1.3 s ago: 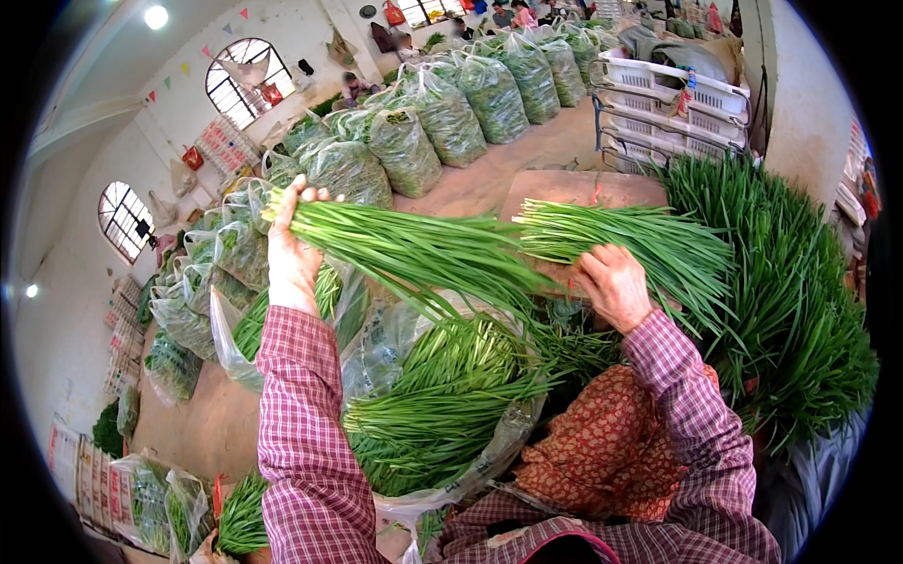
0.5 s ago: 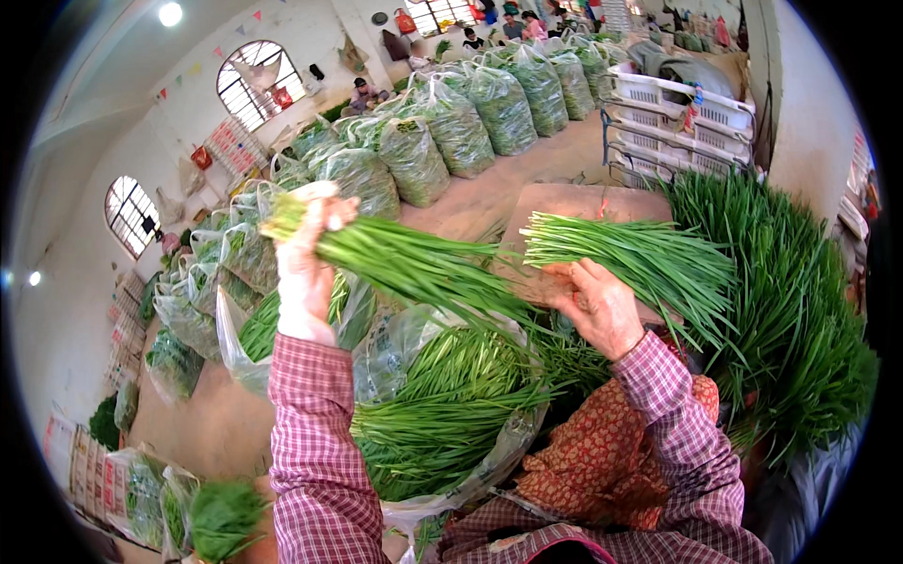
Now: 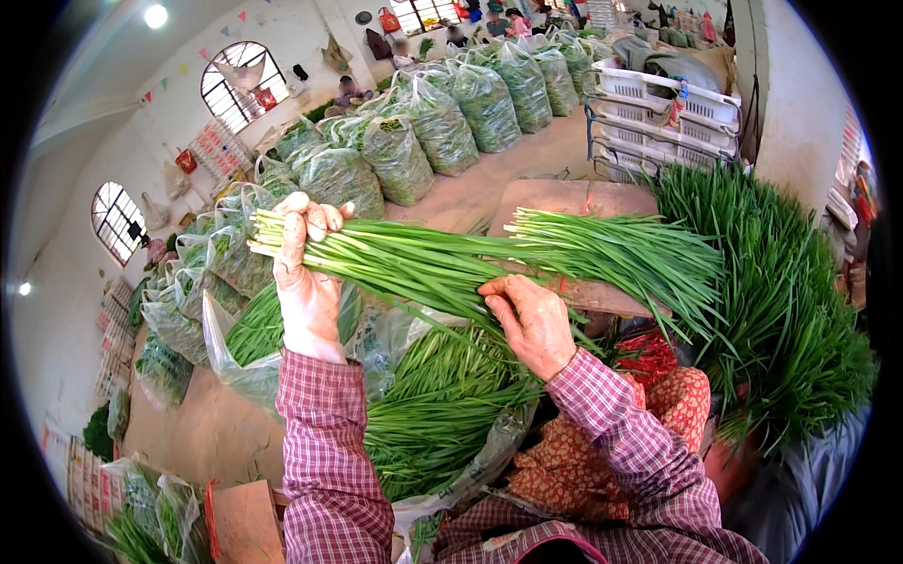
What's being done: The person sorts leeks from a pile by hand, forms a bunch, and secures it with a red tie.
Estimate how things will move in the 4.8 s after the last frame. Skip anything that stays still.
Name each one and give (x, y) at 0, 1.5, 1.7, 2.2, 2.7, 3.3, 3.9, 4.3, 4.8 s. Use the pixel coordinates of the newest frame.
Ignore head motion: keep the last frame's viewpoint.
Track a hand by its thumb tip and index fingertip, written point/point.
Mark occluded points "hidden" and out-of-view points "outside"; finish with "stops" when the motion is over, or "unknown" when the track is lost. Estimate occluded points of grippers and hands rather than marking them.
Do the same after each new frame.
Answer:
bunch of green leeks: (388, 259) (352, 285) (374, 319) (450, 382) (457, 386) (453, 387) (444, 382) (456, 385) (440, 379)
left hand: (293, 222)/(304, 201) (244, 255)/(254, 242) (408, 308)/(417, 279) (552, 428)/(550, 426) (556, 437)/(560, 426) (553, 432)/(553, 424) (542, 414)/(561, 386) (557, 432)/(570, 413) (558, 428)/(564, 409)
right hand: (494, 298)/(493, 291) (541, 319)/(550, 319) (549, 318)/(553, 294) (547, 348)/(546, 340) (485, 383)/(494, 375) (531, 346)/(532, 346) (587, 302)/(589, 303) (479, 373)/(481, 366) (463, 397)/(471, 389)

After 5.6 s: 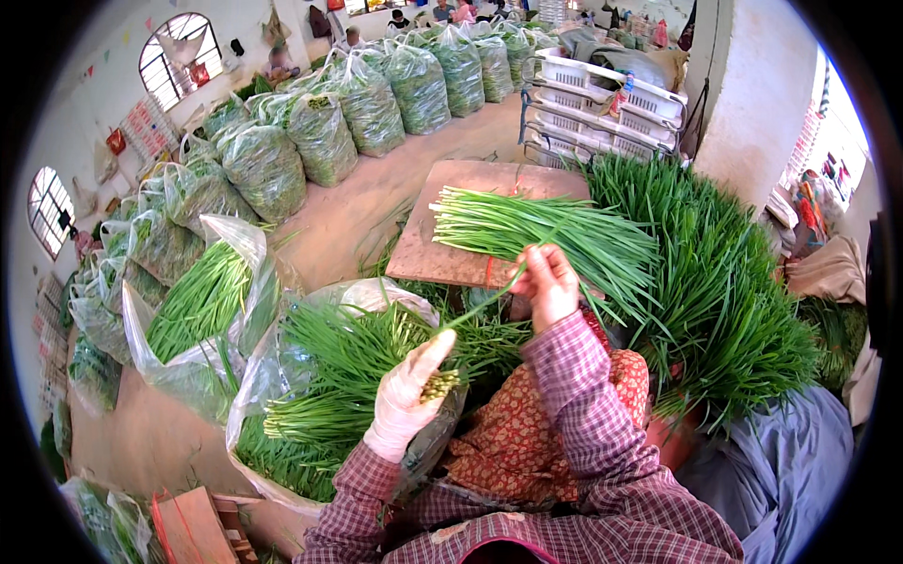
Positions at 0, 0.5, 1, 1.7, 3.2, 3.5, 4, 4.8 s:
bunch of green leeks: (367, 352) (447, 214) (535, 240) (534, 231) (549, 230) (554, 230) (551, 244) (558, 248)
red twist tie: (488, 269) (488, 269) (488, 269) (488, 269) hidden (492, 235) (486, 251) (483, 249)
left hand: (440, 384)/(450, 343) (491, 163)/(469, 95) (463, 208)/(469, 196) (482, 250)/(490, 170) (480, 247)/(489, 213) (487, 252)/(490, 209) (474, 197)/(476, 193) (506, 205)/(502, 206)
right hand: (530, 249)/(531, 253) (448, 308)/(514, 162) (551, 262)/(542, 216) (515, 249)/(507, 203) (477, 223)/(484, 221) (502, 206)/(510, 203) (501, 222)/(506, 218) (498, 223)/(503, 219)

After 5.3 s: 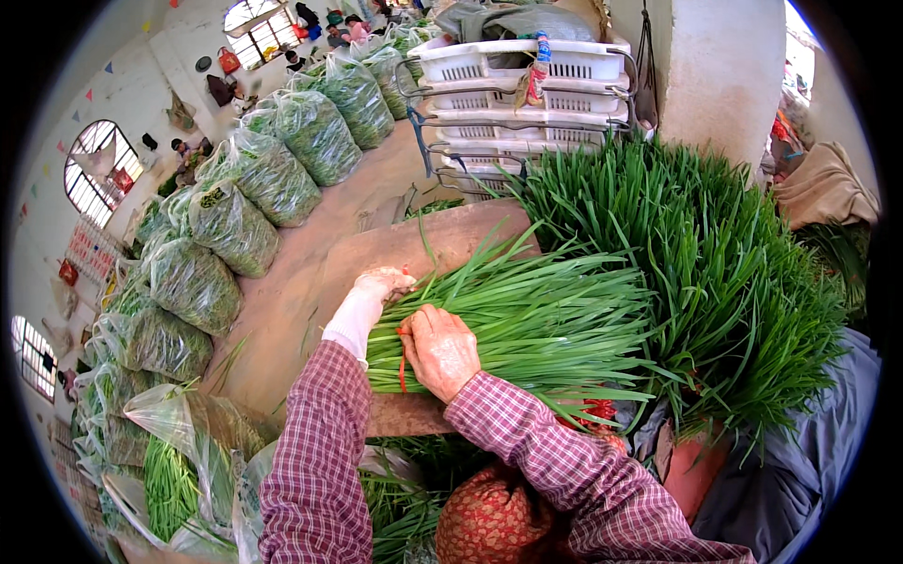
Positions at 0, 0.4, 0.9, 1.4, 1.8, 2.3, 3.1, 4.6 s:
bunch of green leeks: (501, 324) (493, 328) (507, 338) (504, 342) (510, 341) (509, 342) (515, 334) (514, 331)
red twist tie: (402, 364) (409, 367) (434, 383) (432, 387) (439, 397) (439, 390) hidden (412, 358)
left hand: (413, 278)/(408, 279) (392, 312)/(391, 305) (413, 347)/(415, 335) (416, 348)/(417, 337) (442, 388)/(418, 344) (446, 389)/(421, 341) (433, 399)/(399, 321) (408, 366)/(395, 345)
right hand: (407, 334)/(412, 328) (410, 341)/(417, 338) (429, 346)/(438, 344) (428, 345)/(438, 343) (431, 345)/(441, 342) (430, 348)/(441, 341) (397, 348)/(406, 346) (414, 330)/(420, 326)

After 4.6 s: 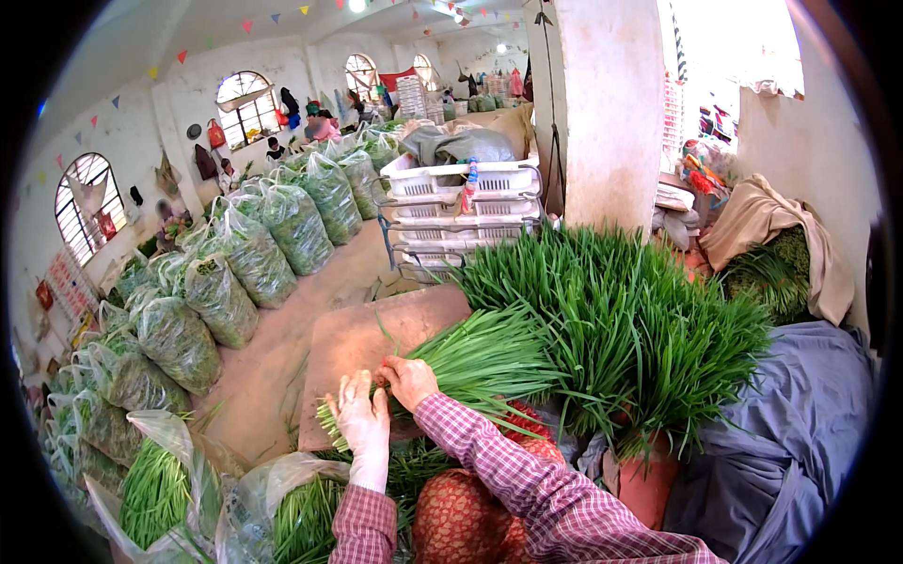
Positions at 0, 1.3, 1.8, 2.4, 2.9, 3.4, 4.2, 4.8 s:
bunch of green leeks: (451, 367) (273, 266) (301, 328) (322, 309) (406, 379) stops
red twist tie: (381, 386) (350, 368) (381, 402) (382, 393) (408, 406) (404, 408) (411, 406) (410, 413)
left hand: (378, 392)/(369, 377) (271, 331)/(269, 307) (370, 419)/(356, 398) (360, 375)/(346, 351) (364, 360)/(345, 364) (368, 431)/(365, 422) (380, 432)/(372, 421) (382, 395)/(396, 399)
right hand: (382, 368)/(385, 368) (365, 308)/(358, 318) (393, 364)/(389, 372) (401, 355)/(392, 361) (432, 387)/(423, 392) stops

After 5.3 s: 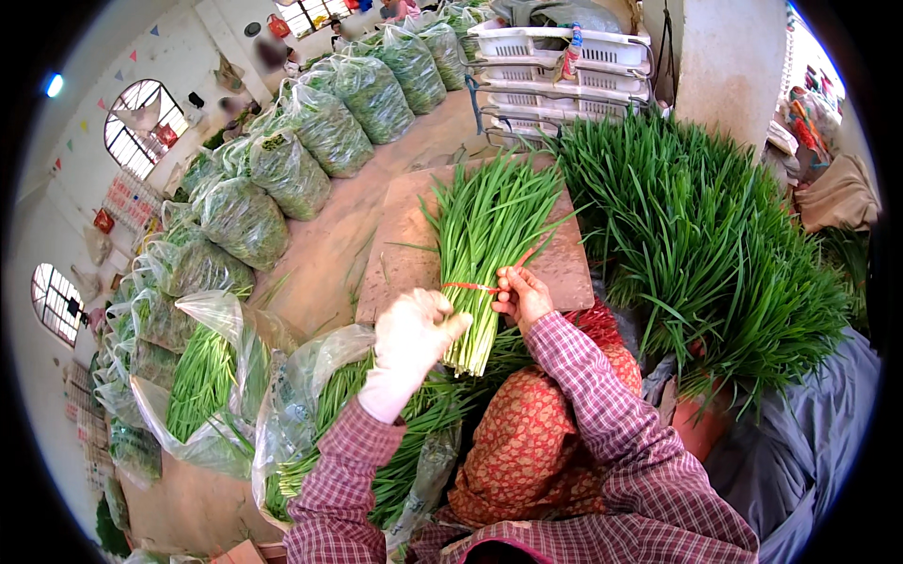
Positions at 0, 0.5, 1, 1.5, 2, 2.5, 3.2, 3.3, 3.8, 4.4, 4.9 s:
bunch of green leeks: (487, 254) (480, 254) (481, 252) (479, 255) (472, 255) (464, 242) (520, 265) (525, 262) (522, 258) (517, 257) (531, 254)
red twist tie: (480, 288) (474, 286) (475, 284) (474, 284) (463, 284) (446, 280) (463, 283) (460, 281) (455, 273) stops
left hand: (458, 318)/(438, 309) (432, 335)/(431, 330) (391, 430)/(398, 413) (429, 369)/(423, 361) (440, 371)/(430, 369) (477, 345)/(415, 274) (443, 334)/(437, 261) (452, 335)/(438, 261) (460, 323)/(435, 250) (461, 326)/(434, 248) (463, 325)/(438, 259)
right hand: (505, 267)/(497, 272) (502, 266)/(494, 271) (503, 264)/(495, 269) (503, 263)/(495, 268) (494, 265)/(486, 270) (457, 255)/(450, 263) (447, 233)/(440, 239) (442, 230)/(438, 237) (472, 259)/(467, 235) (514, 300)/(520, 296) (474, 266)/(484, 262)

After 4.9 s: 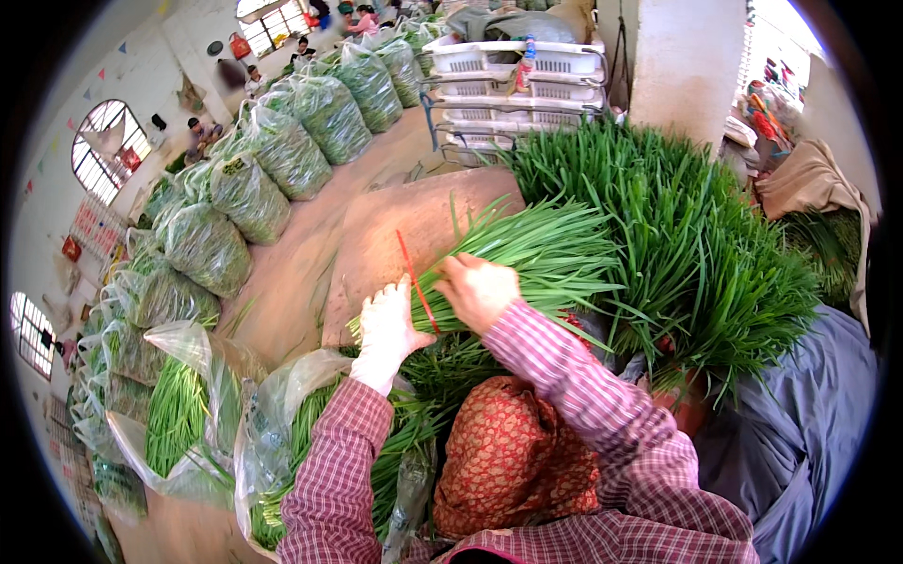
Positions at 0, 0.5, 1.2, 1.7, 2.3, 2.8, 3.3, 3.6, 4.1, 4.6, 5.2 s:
bunch of green leeks: (494, 268) (503, 271) (499, 272) (483, 275) (466, 250) (300, 273) (380, 272) (404, 2) (566, 30) stops
red twist tie: (419, 290) (393, 259) (385, 252) (401, 276) (420, 305) (404, 317) (413, 264) (475, 12) hidden hidden hidden
left hand: (431, 342)/(403, 277) (442, 340)/(407, 287) (441, 334)/(412, 299) (425, 314)/(407, 287) (420, 322)/(400, 293) (318, 318)/(344, 278) (345, 279)/(375, 246) (419, 3)/(428, 17) (465, 122)/(478, 130) (477, 153)/(482, 153) (504, 249)/(486, 222)
right hand: (438, 283)/(447, 279) (399, 263)/(405, 262) (388, 260)/(391, 263) (411, 322)/(416, 327) (449, 358)/(457, 345) (416, 359)/(405, 252) (489, 301)/(432, 225) (540, 47)/(539, 14) (575, 44)/(604, 49) (561, 79)/(566, 74) (499, 167)/(500, 163)

